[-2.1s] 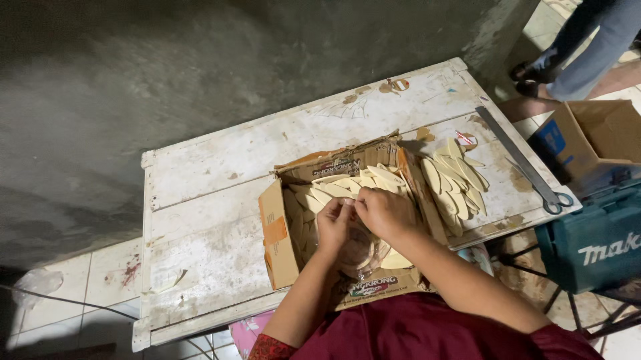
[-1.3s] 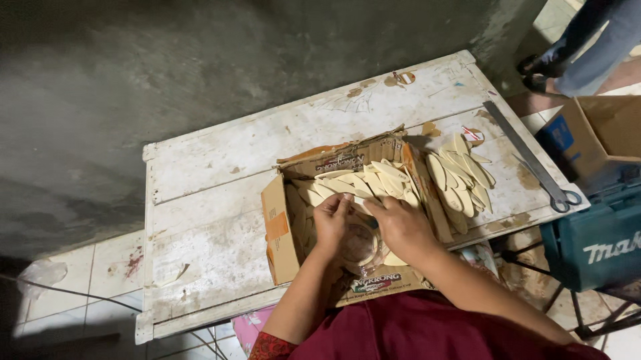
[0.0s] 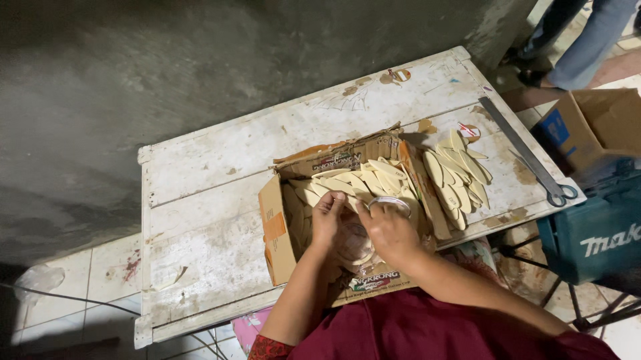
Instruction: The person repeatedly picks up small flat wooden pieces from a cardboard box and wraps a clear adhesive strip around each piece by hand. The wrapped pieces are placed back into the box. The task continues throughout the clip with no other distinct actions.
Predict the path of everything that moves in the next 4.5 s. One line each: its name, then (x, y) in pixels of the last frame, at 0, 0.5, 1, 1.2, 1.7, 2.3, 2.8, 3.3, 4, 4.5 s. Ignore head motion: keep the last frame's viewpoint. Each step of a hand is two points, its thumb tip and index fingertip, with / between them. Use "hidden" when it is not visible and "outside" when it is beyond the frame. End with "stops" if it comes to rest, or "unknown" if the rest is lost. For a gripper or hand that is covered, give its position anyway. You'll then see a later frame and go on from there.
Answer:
pale flat oval wooden piece: (351, 202) (346, 201) (346, 202) (349, 203) (347, 204) (346, 205) (346, 204) (347, 202) (350, 176) (346, 180)
thin roll of adhesive tape: (390, 208) (388, 206) (388, 207) (385, 204) (385, 209) (392, 213) (392, 213) (396, 208) (391, 178) (386, 182)
left hand: (340, 193)/(345, 197) (349, 194)/(348, 194) (353, 196)/(348, 194) (345, 197)/(341, 195) (345, 196)/(341, 195) (342, 198)/(338, 197) (345, 197)/(340, 198) (339, 193)/(340, 198) (349, 171)/(351, 177) (341, 175)/(345, 178)
right hand: (375, 220)/(360, 207) (372, 221)/(359, 206) (374, 222)/(360, 207) (370, 215)/(361, 200) (382, 221)/(359, 203) (380, 226)/(360, 208) (379, 225)/(361, 210) (382, 220)/(367, 207) (375, 189)/(366, 177) (374, 193)/(362, 181)

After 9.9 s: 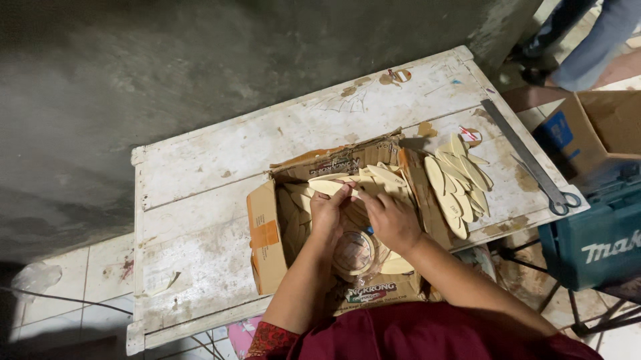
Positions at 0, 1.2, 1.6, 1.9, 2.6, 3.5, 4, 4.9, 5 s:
pale flat oval wooden piece: (332, 188) (336, 189) (335, 190) (335, 190) (338, 188) (337, 187) (339, 188) (344, 189) (345, 190)
left hand: (350, 185)/(343, 182) (355, 188)/(348, 184) (353, 187)/(346, 184) (352, 187)/(347, 184) (349, 184)/(348, 183) (352, 186)/(351, 182) (356, 189)/(349, 187) (366, 194)/(362, 194) (364, 195)/(361, 194)

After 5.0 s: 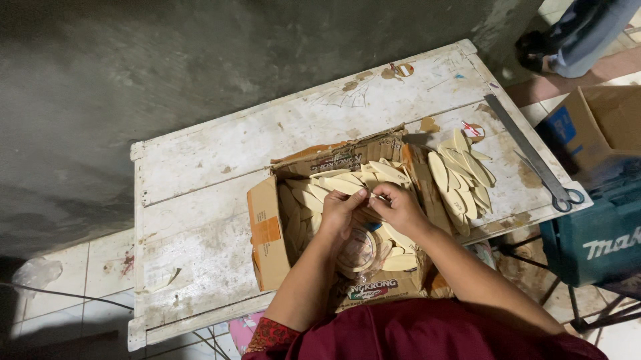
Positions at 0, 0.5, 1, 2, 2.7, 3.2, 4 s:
pale flat oval wooden piece: (347, 186) (347, 190) (348, 190) (351, 187) (355, 189) (360, 191) (367, 197)
left hand: (367, 191)/(363, 190) (370, 193)/(366, 193) (369, 193)/(366, 194) (368, 193)/(362, 192) (369, 195)/(363, 194) (371, 197)/(370, 197) (372, 200)/(373, 201)
right hand: (367, 202)/(368, 195) (369, 201)/(368, 196) (374, 203)/(376, 202) (373, 204)/(374, 203) (372, 204)/(369, 194) (374, 208)/(375, 183) (372, 211)/(373, 190)

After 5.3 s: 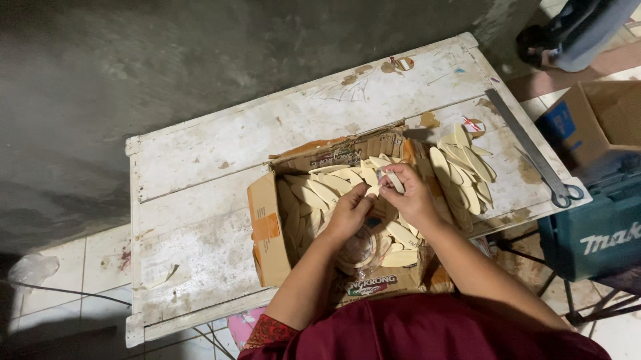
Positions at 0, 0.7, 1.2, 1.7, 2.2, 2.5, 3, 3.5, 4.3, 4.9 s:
pale flat oval wooden piece: (371, 193) (370, 197) (372, 203) (369, 197) (368, 196) (369, 197) (370, 204) (378, 218) (376, 213) (366, 202)
thin roll of adhesive tape: (392, 182) (391, 189) (400, 185) (389, 184) (391, 188) (389, 188) (388, 187) (383, 192) (384, 191) (389, 195)
left hand: (371, 195)/(375, 197) (375, 200)/(370, 203) (382, 207)/(382, 212) (374, 198)/(376, 203) (373, 197)/(375, 202) (374, 200)/(377, 203) (374, 201)/(375, 208) (385, 214)/(387, 222) (379, 207)/(381, 211) (367, 198)/(370, 200)
right hand: (380, 190)/(385, 168) (382, 196)/(380, 179) (384, 181)/(383, 175) (382, 197)/(385, 172) (381, 198)/(380, 180) (377, 190)/(374, 183) (378, 203)/(381, 175) (376, 193)/(374, 179) (378, 196)/(374, 179) (393, 180)/(383, 174)

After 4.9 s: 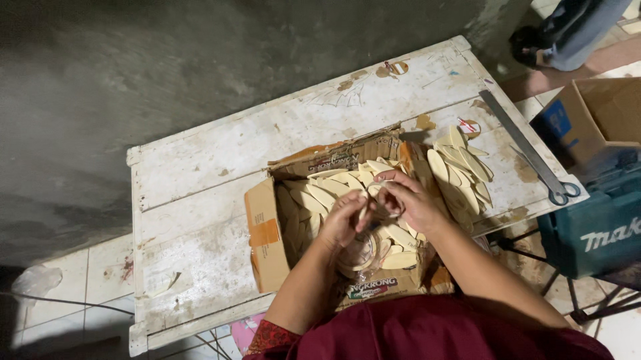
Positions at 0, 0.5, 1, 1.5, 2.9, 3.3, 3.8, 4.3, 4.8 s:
pale flat oval wooden piece: (364, 205) (348, 191) (358, 194) (355, 194) (346, 192) (341, 190) (349, 192) (350, 192) (345, 189)
left hand: (364, 200)/(367, 202) (370, 192)/(361, 187) (362, 199)/(357, 200) (358, 200)/(351, 199) (355, 199)/(346, 204) (353, 196)/(353, 194) (360, 195)/(358, 195) (360, 198)/(358, 198) (356, 192)/(353, 194)
right hand: (389, 183)/(380, 177) (389, 187)/(380, 176) (384, 190)/(376, 180) (379, 198)/(371, 186) (378, 202)/(370, 188) (380, 195)/(373, 183) stops

